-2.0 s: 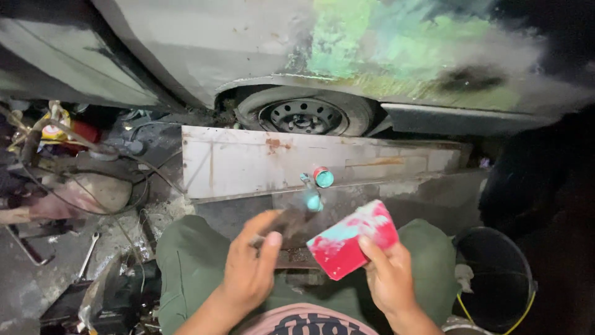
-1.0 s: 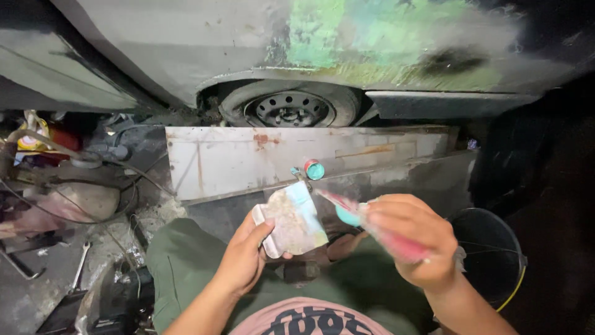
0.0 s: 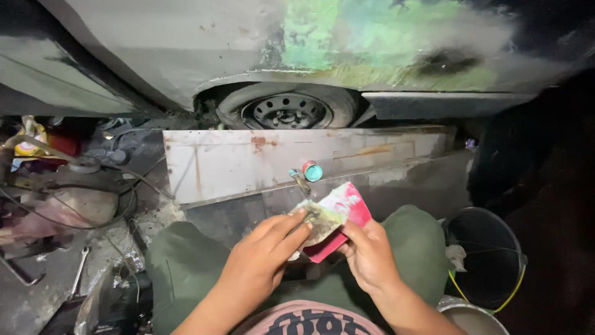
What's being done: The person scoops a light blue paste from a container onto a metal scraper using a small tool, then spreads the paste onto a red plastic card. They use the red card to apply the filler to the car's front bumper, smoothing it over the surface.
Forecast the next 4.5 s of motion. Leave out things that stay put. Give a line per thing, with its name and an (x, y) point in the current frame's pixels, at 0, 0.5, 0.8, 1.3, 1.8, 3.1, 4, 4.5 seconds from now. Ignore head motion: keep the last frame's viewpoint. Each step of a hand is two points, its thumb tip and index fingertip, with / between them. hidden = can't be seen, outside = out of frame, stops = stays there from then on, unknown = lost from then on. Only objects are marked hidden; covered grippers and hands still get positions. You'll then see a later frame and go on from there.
metal scraper: (313, 226) (283, 216) (289, 231) (263, 210) (276, 217) (275, 232) (284, 237) (292, 238)
red plastic card: (338, 221) (357, 207) (339, 237) (373, 239) (336, 230) (346, 264) (337, 234) (334, 234)
left hand: (273, 258)/(307, 230) (272, 230)/(279, 213) (278, 231)/(283, 214) (241, 223)/(247, 204) (265, 233)/(271, 210) (255, 231)/(258, 209) (273, 251)/(282, 229) (285, 250)/(296, 233)
right hand: (341, 221)/(334, 220) (369, 208)/(359, 200) (355, 257)/(333, 236) (369, 246)/(372, 239) (347, 228)/(343, 227) (363, 278)/(343, 263) (345, 231)/(341, 236) (340, 230)/(338, 235)

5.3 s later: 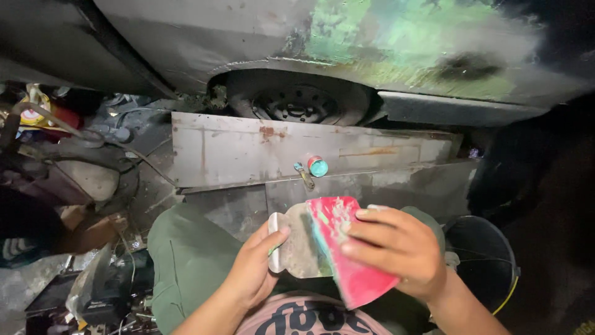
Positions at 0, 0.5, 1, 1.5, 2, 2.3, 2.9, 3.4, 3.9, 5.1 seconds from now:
metal scraper: (302, 241) (275, 202) (323, 224) (315, 210) (300, 233) (305, 237) (313, 216) (302, 240) (302, 231) (325, 219)
red plastic card: (351, 251) (373, 237) (348, 227) (346, 219) (350, 236) (359, 258) (348, 227) (358, 206) (349, 245) (351, 223)
left hand: (287, 231)/(295, 217) (253, 219)/(258, 201) (296, 251)/(320, 224) (270, 242)/(312, 208) (292, 229)/(296, 219) (288, 232)/(295, 218) (301, 230)/(310, 210) (289, 252)/(313, 232) (292, 224)/(304, 212) (295, 243)/(327, 215)
right hand: (366, 271)/(347, 247) (382, 245)/(384, 239) (354, 222)/(350, 222) (357, 214)/(348, 207) (362, 255)/(345, 234) (374, 272)/(356, 259) (359, 225)/(351, 221) (369, 205)/(362, 203) (366, 257)/(344, 247) (360, 219)/(356, 220)

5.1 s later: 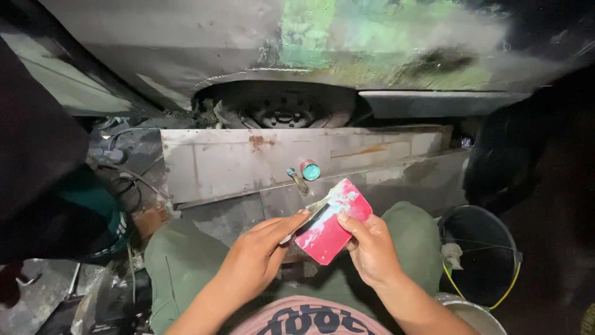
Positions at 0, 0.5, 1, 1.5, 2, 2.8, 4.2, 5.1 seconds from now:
metal scraper: (304, 220) (297, 205) (294, 187) (287, 112) (260, 117) (272, 85) (257, 113) (265, 141)
red plastic card: (334, 221) (335, 209) (390, 145) (373, 103) (351, 62) (365, 63) (339, 93) outside
left hand: (277, 246)/(305, 216) (276, 237)/(296, 207) (277, 193)/(285, 184) (275, 119)/(273, 110) (250, 127)/(247, 120) (266, 86)/(261, 84) (249, 115)/(247, 116) (255, 146)/(251, 144)
right hand: (342, 216)/(338, 218) (345, 204)/(339, 204) (408, 146)/(394, 134) (378, 105)/(383, 102) (356, 61)/(361, 64) (371, 61)/(376, 63) (339, 101)/(347, 101) outside

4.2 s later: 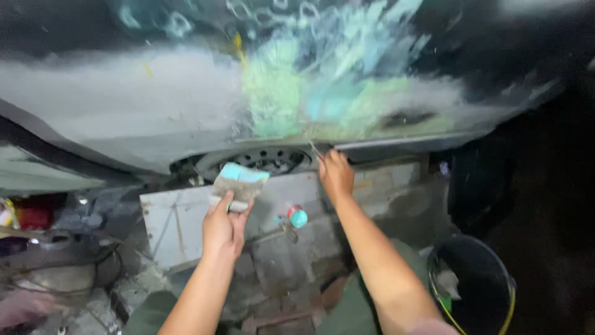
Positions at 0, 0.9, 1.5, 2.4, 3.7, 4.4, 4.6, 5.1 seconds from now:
metal scraper: (238, 186) (248, 214) (259, 154) (272, 136) (222, 192) (263, 158) (265, 145) (274, 107)
red plastic card: (318, 153) (394, 48) (340, 65) (330, 136) (288, 131) (318, 153) (317, 138) (346, 96)
left hand: (230, 191)/(229, 188) (238, 221)/(235, 217) (253, 162)/(257, 158) (259, 134)/(259, 136) (220, 204)/(216, 202) (258, 163)/(256, 163) (261, 145)/(260, 147) (266, 102)/(268, 99)
right hand: (319, 160)/(326, 160) (403, 48)/(397, 45) (344, 77)/(331, 57) (334, 129)/(339, 134) (284, 138)/(274, 126) (322, 151)/(329, 150) (320, 133)/(327, 132) (356, 90)/(359, 92)

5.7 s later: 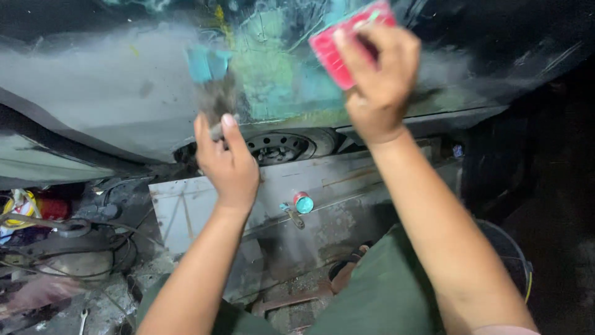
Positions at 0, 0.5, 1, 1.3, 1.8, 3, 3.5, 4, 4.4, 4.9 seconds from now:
metal scraper: (213, 84) (262, 95) (269, 127) (261, 174) (263, 110) (278, 314) (275, 313) (278, 320) (258, 317) (273, 322)
red plastic card: (353, 44) (334, 97) (332, 148) (326, 159) (330, 99) (346, 312) outside (328, 316) (345, 275) (324, 284)
left hand: (229, 124)/(207, 111) (261, 115)/(267, 94) (269, 142)/(273, 123) (259, 171)/(254, 172) (250, 104)/(252, 108) (260, 330)/(272, 294) (264, 328)/(275, 299) (258, 332)/(269, 296) outside/(265, 309) outside/(276, 310)
right hand: (354, 48)/(341, 33) (326, 103)/(317, 91) (334, 149)/(333, 145) (333, 155)/(338, 151) (342, 92)/(346, 99) (354, 321)/(354, 315) outside outside/(330, 313) (361, 276)/(358, 255) (338, 282)/(332, 265)

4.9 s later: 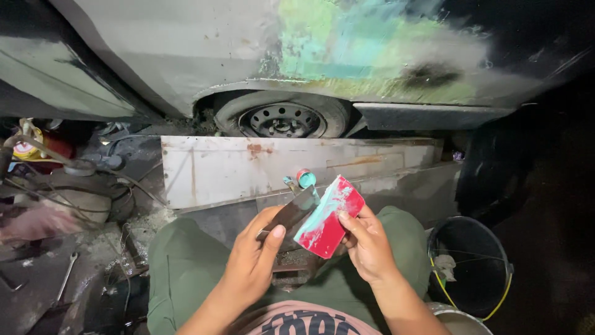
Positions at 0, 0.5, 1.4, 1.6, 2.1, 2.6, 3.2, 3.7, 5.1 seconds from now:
metal scraper: (291, 215) (296, 222) (285, 227) (297, 237) (299, 255) (270, 218) (290, 225) (294, 224) (267, 214)
red plastic card: (329, 217) (330, 216) (352, 207) (341, 227) (337, 244) (341, 239) (322, 227) (323, 225) (337, 232)
left hand: (279, 228)/(293, 210) (285, 238)/(302, 216) (271, 236)/(274, 246) (278, 242)/(287, 229) (287, 254)/(296, 234) (246, 231)/(250, 202) (273, 243)/(290, 222) (260, 251)/(293, 220) (248, 232)/(255, 209)
right hand: (343, 215)/(338, 203) (341, 214)/(338, 203) (363, 213)/(363, 203) (352, 252)/(340, 224) (350, 267)/(339, 245) (357, 261)/(345, 237) (333, 227)/(328, 221) (334, 223)/(328, 215) (348, 235)/(344, 225)

